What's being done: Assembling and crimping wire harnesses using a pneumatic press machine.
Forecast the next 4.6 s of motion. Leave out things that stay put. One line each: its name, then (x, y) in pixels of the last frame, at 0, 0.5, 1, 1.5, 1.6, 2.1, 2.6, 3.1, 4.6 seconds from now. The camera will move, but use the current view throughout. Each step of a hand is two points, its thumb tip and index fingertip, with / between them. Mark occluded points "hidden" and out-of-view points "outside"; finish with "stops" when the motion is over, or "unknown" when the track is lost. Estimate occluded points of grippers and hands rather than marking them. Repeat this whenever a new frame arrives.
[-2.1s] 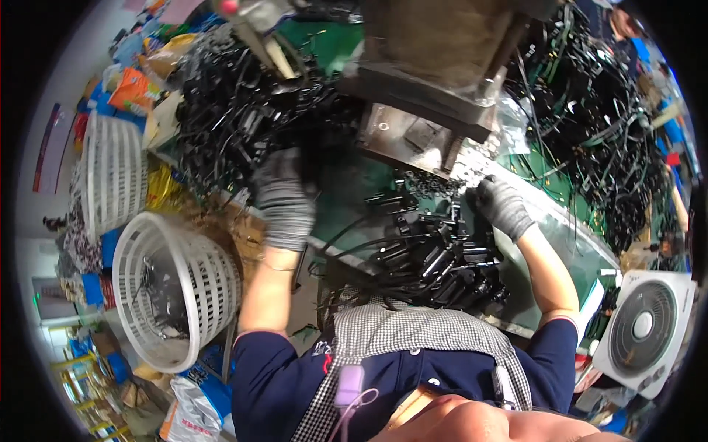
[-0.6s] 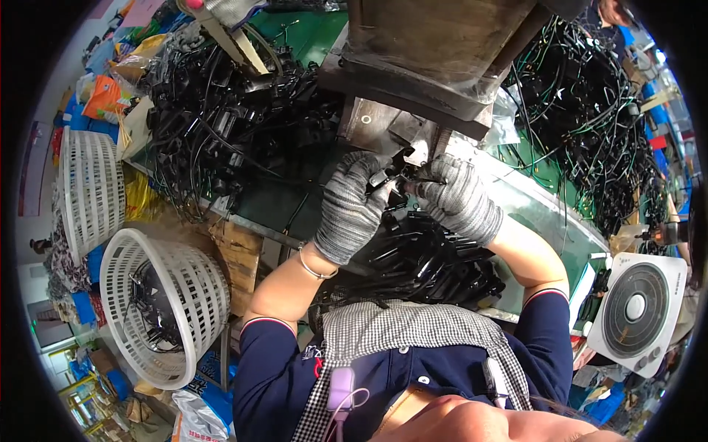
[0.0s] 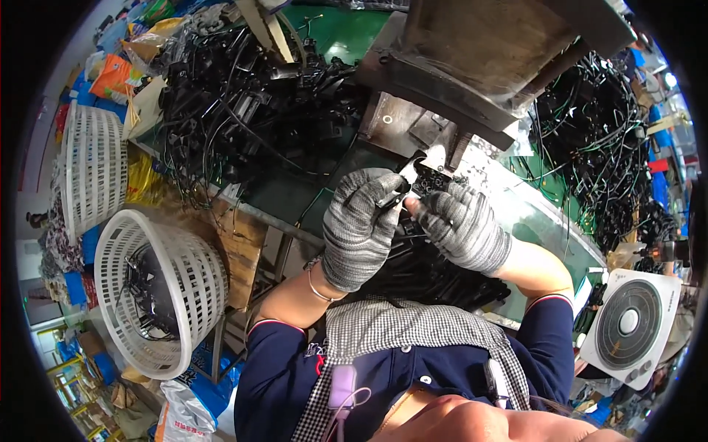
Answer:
black plastic part with wire lead: (403, 186) (424, 220) (407, 194) (397, 173) (400, 166) (408, 126) (406, 122) (404, 122) hidden
left hand: (399, 202)/(395, 178) (408, 267)/(407, 250) (409, 207)/(402, 185) (399, 189)/(392, 167) (396, 183)/(391, 162) (403, 131)/(397, 115) (413, 126)/(403, 105) (412, 126)/(400, 108) (249, 188)/(252, 155)
right hand: (427, 219)/(409, 206) (439, 259)/(419, 254) (436, 228)/(414, 201) (420, 215)/(405, 184) (421, 211)/(407, 181) (436, 183)/(425, 143) (447, 194)/(440, 156) (464, 185)/(457, 166) (467, 194)/(463, 189)

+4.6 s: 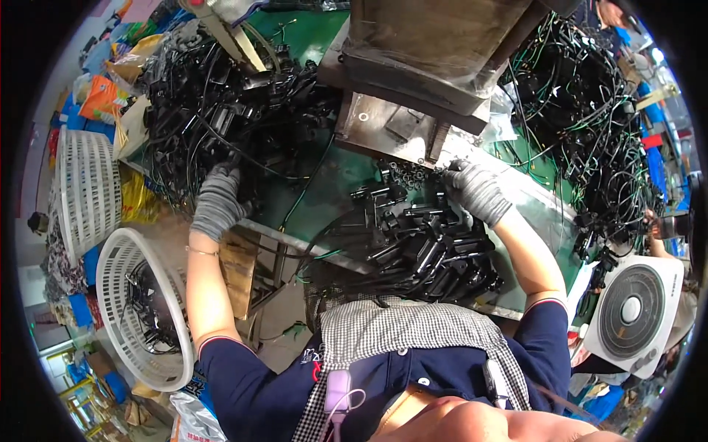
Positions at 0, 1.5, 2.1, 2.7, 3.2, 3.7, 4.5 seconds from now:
black plastic part with wire lead: (243, 177) (402, 160) (393, 125) (386, 120) (383, 118) (416, 206) hidden
left hand: (236, 197)/(236, 165) (402, 182)/(399, 151) (392, 125)/(385, 108) (390, 123)/(384, 109) (393, 122)/(382, 106) (415, 248)/(429, 217) (376, 153)/(362, 116)
right hand: (453, 185)/(450, 179) (431, 177)/(418, 167) (428, 174)/(413, 130) (439, 177)/(424, 142) (463, 170)/(454, 147) (464, 185)/(463, 179) (454, 184)/(454, 174)

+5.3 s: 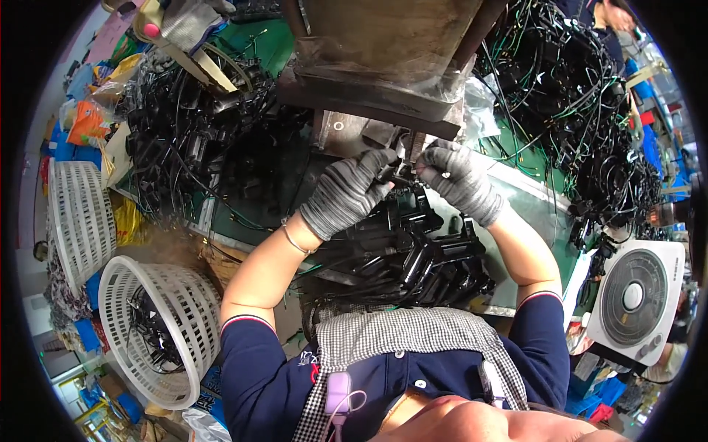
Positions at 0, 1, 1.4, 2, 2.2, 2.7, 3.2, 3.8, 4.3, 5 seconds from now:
black plastic part with wire lead: (396, 166) (371, 133) (366, 124) (363, 121) (348, 137) (330, 190) (330, 190) (330, 190) (330, 190) hidden
black plastic part with wire lead: hidden hidden hidden hidden hidden hidden (270, 210) (296, 234) (265, 235) (365, 176)
left hand: (389, 185)/(390, 151) (373, 139)/(362, 122) (373, 125)/(363, 115) (372, 124)/(358, 109) (349, 148)/(340, 130) (252, 187)/(256, 163) (263, 219)/(267, 190) (283, 240)/(286, 207) (275, 231)/(264, 201) (366, 189)/(359, 160)
right hand: (424, 173)/(419, 165) (406, 170)/(380, 133) (413, 175)/(398, 132) (448, 188)/(442, 180) (447, 190)/(444, 182) (447, 189)/(441, 180) (441, 184)/(431, 172) (441, 184)/(431, 170) (445, 181)/(437, 167) (403, 189)/(388, 182)

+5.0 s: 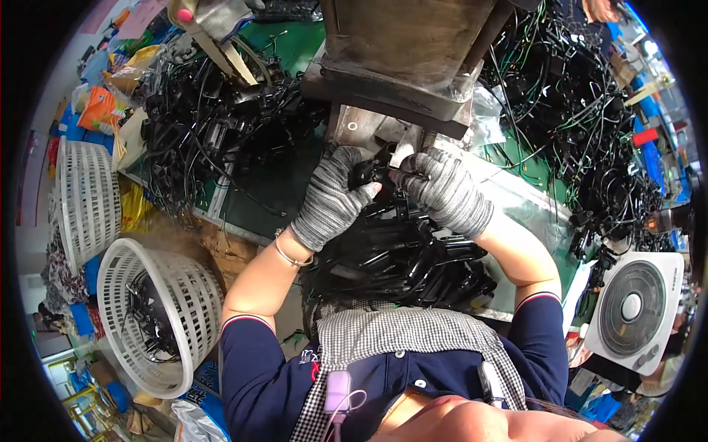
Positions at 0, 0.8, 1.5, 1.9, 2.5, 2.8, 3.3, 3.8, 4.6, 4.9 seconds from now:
black plastic part with wire lead: (375, 172) (372, 126) (374, 123) (370, 121) (368, 124) hidden hidden hidden hidden hidden
black plastic part with wire lead: hidden hidden hidden hidden hidden hidden hidden (157, 116) (238, 115) (308, 117)
left hand: (375, 185)/(370, 158) (375, 125)/(367, 102) (384, 126)/(370, 105) (380, 125)/(367, 101) (369, 122)/(359, 99) (286, 189)/(283, 173) (180, 144)/(168, 135) (170, 118)/(150, 125) (201, 142)/(214, 116) (279, 114)/(287, 99)
right hand: (411, 186)/(397, 178) (408, 170)/(388, 132) (417, 173)/(401, 142) (447, 180)/(436, 158) (445, 192)/(441, 183) (440, 196)/(442, 188) (444, 191)/(447, 186) (442, 193)/(444, 184) (438, 190)/(432, 177) (439, 192)/(432, 179)

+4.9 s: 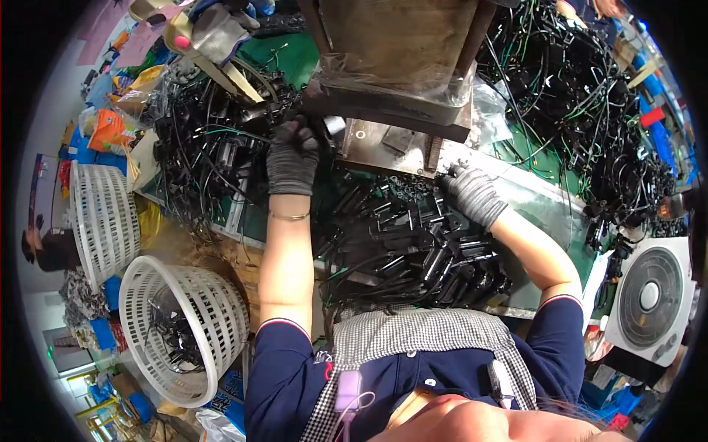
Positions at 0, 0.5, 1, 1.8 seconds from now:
black plastic part with wire lead: (315, 129) (380, 159) (392, 158) (382, 148)
left hand: (287, 129)/(294, 114) (369, 175)/(374, 149) (384, 184)/(391, 155) (391, 166)/(379, 139)
right hand: (451, 193)/(444, 181) (451, 191)/(444, 181) (437, 174)/(435, 165) (415, 169)/(393, 152)

